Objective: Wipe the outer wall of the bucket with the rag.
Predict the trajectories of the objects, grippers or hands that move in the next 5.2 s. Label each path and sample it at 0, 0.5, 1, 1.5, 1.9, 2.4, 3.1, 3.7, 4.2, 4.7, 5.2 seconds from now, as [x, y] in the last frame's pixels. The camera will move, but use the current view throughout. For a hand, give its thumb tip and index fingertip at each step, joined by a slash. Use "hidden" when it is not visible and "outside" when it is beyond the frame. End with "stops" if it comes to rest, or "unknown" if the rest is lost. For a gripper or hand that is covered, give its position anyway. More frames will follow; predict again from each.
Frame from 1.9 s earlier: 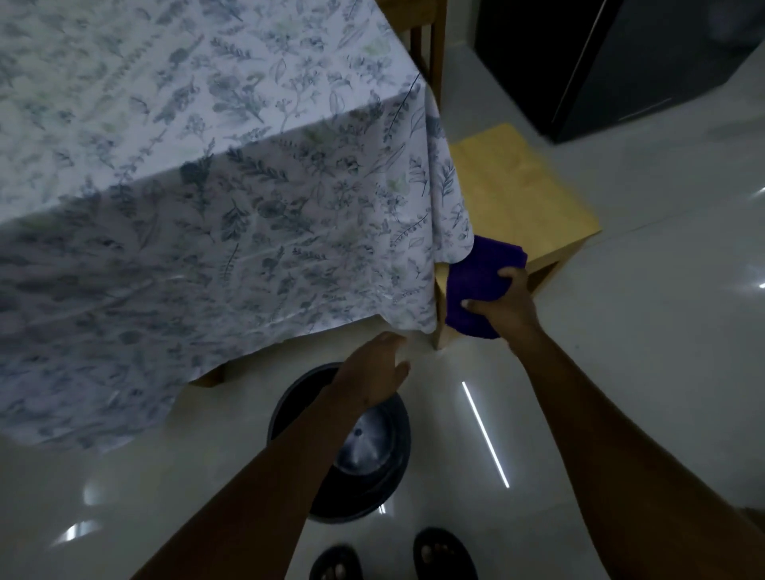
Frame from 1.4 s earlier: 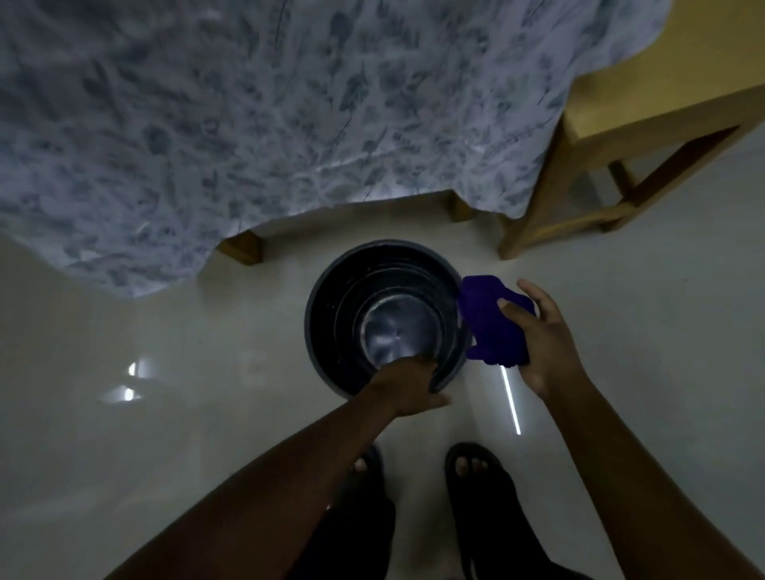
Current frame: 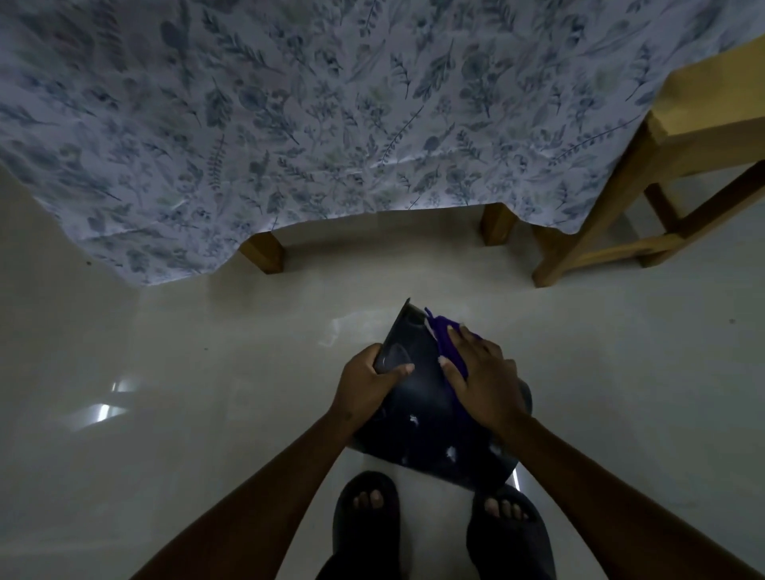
purple rag: [448, 342] [452, 353] [462, 359] [466, 351] [457, 354] [470, 353] [452, 349] [472, 356] [465, 369] [460, 353] [471, 348]
black plastic bucket: [430, 407] [434, 405] [434, 404] [435, 399] [436, 399] [435, 396] [436, 400] [440, 372] [446, 362] stops
left hand: [409, 363]/[402, 354] [403, 359]/[393, 353] [402, 356]/[391, 354] [413, 332]/[400, 338] [410, 340]/[400, 337] [408, 324]/[400, 328] [407, 325]/[399, 330] [410, 320]/[403, 323] [413, 312]/[406, 316] [420, 301]/[415, 307] [406, 307]/[402, 317]
right hand: [446, 358]/[456, 327] [458, 333]/[457, 322] [466, 339]/[464, 327] [457, 367]/[461, 339] [463, 338]/[464, 319] [460, 369]/[462, 339] [453, 333]/[454, 315] [449, 381]/[460, 344] [436, 404]/[443, 361] [432, 386]/[438, 343] [448, 372]/[452, 333]

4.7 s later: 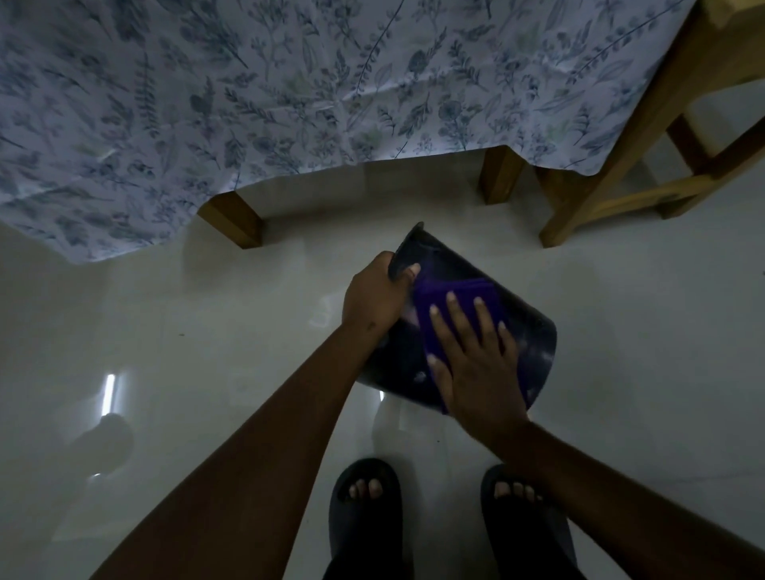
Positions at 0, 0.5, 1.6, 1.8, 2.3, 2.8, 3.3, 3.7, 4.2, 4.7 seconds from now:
purple rag: [463, 321] [475, 314] [466, 283] [455, 325] [460, 303] [463, 286] [480, 288] [472, 328] [475, 319] [474, 321]
black plastic bucket: [449, 325] [443, 328] [440, 334] [445, 325] [429, 352] [440, 341] [448, 332] [466, 309] [473, 324] [468, 322]
left hand: [412, 261]/[407, 269] [395, 269]/[392, 282] [398, 260]/[394, 278] [393, 264]/[389, 285] [409, 275]/[402, 287] [419, 277]/[409, 271] [424, 266]/[410, 254] [415, 266]/[405, 280] [420, 260]/[411, 285] [421, 244]/[413, 268]
right hand: [430, 360]/[436, 310] [449, 343]/[452, 298] [448, 293]/[452, 259] [425, 368]/[423, 319] [460, 290]/[463, 258] [443, 311]/[447, 271] [458, 313]/[465, 274] [437, 385]/[437, 328] [439, 361]/[442, 311] [435, 360]/[445, 312]

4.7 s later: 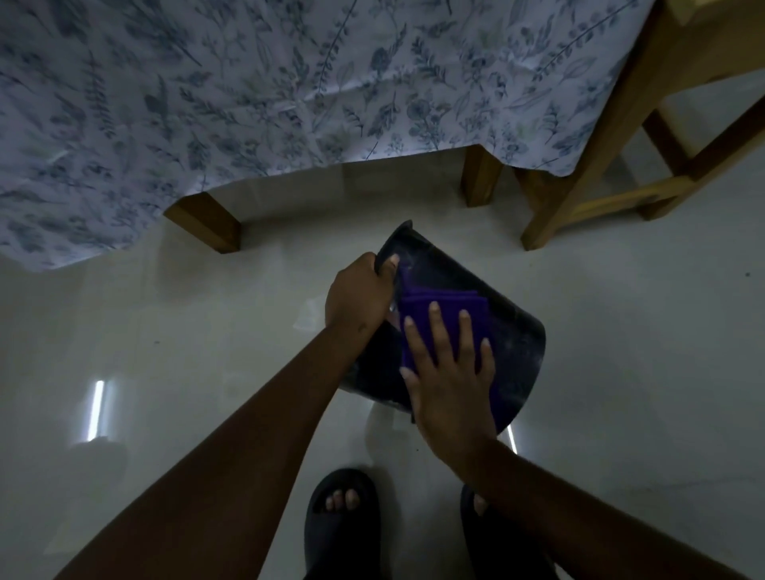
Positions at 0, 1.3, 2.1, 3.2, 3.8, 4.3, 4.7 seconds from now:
purple rag: [446, 330] [430, 292] [423, 322] [444, 289] [448, 324] [442, 323] [450, 299]
black plastic bucket: [440, 330] [414, 351] [411, 354] [416, 340] [411, 336] [425, 315] [416, 326]
left hand: [391, 250]/[384, 275] [368, 271]/[371, 295] [361, 270]/[362, 296] [368, 273]/[366, 285] [377, 264]/[375, 280] [365, 267]/[368, 264] [365, 265]/[371, 266]
right hand: [405, 370]/[416, 320] [414, 302]/[418, 270] [393, 353]/[392, 312] [435, 287]/[442, 260] [404, 359]/[423, 313] [411, 367]/[410, 320] [421, 330]/[428, 288]

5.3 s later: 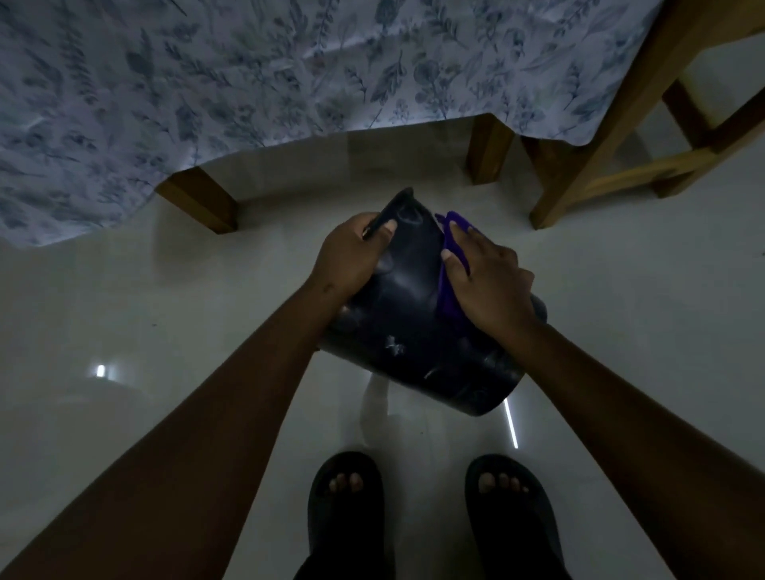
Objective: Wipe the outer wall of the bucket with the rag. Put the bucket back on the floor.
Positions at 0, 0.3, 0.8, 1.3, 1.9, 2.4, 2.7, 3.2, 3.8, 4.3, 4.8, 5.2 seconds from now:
purple rag: [453, 261] [462, 290] [450, 284] [453, 278] [454, 275] [458, 271] [458, 283] [448, 291] [446, 286] [423, 280] [468, 278] [547, 266]
black plastic bucket: [423, 311] [427, 320] [427, 320] [426, 315] [431, 303] [423, 308] [422, 315] [421, 310] [419, 315] [391, 339] [342, 262] [383, 279]
left hand: [390, 219]/[390, 220] [372, 248]/[369, 271] [374, 241]/[367, 267] [384, 229]/[379, 253] [366, 235]/[368, 265] [361, 238]/[362, 274] [363, 231]/[362, 262] [357, 238]/[356, 266] [357, 242]/[357, 275] [345, 266]/[320, 306] [394, 300]/[376, 296] [447, 358]/[443, 349]
right hand: [449, 252]/[460, 221] [424, 319]/[437, 273] [410, 319]/[428, 272] [419, 312]/[434, 265] [426, 312]/[430, 267] [424, 289]/[434, 249] [414, 311]/[437, 270] [402, 319]/[426, 274] [413, 318]/[419, 271] [418, 306]/[426, 271] [478, 257]/[470, 223] [562, 254]/[562, 216]

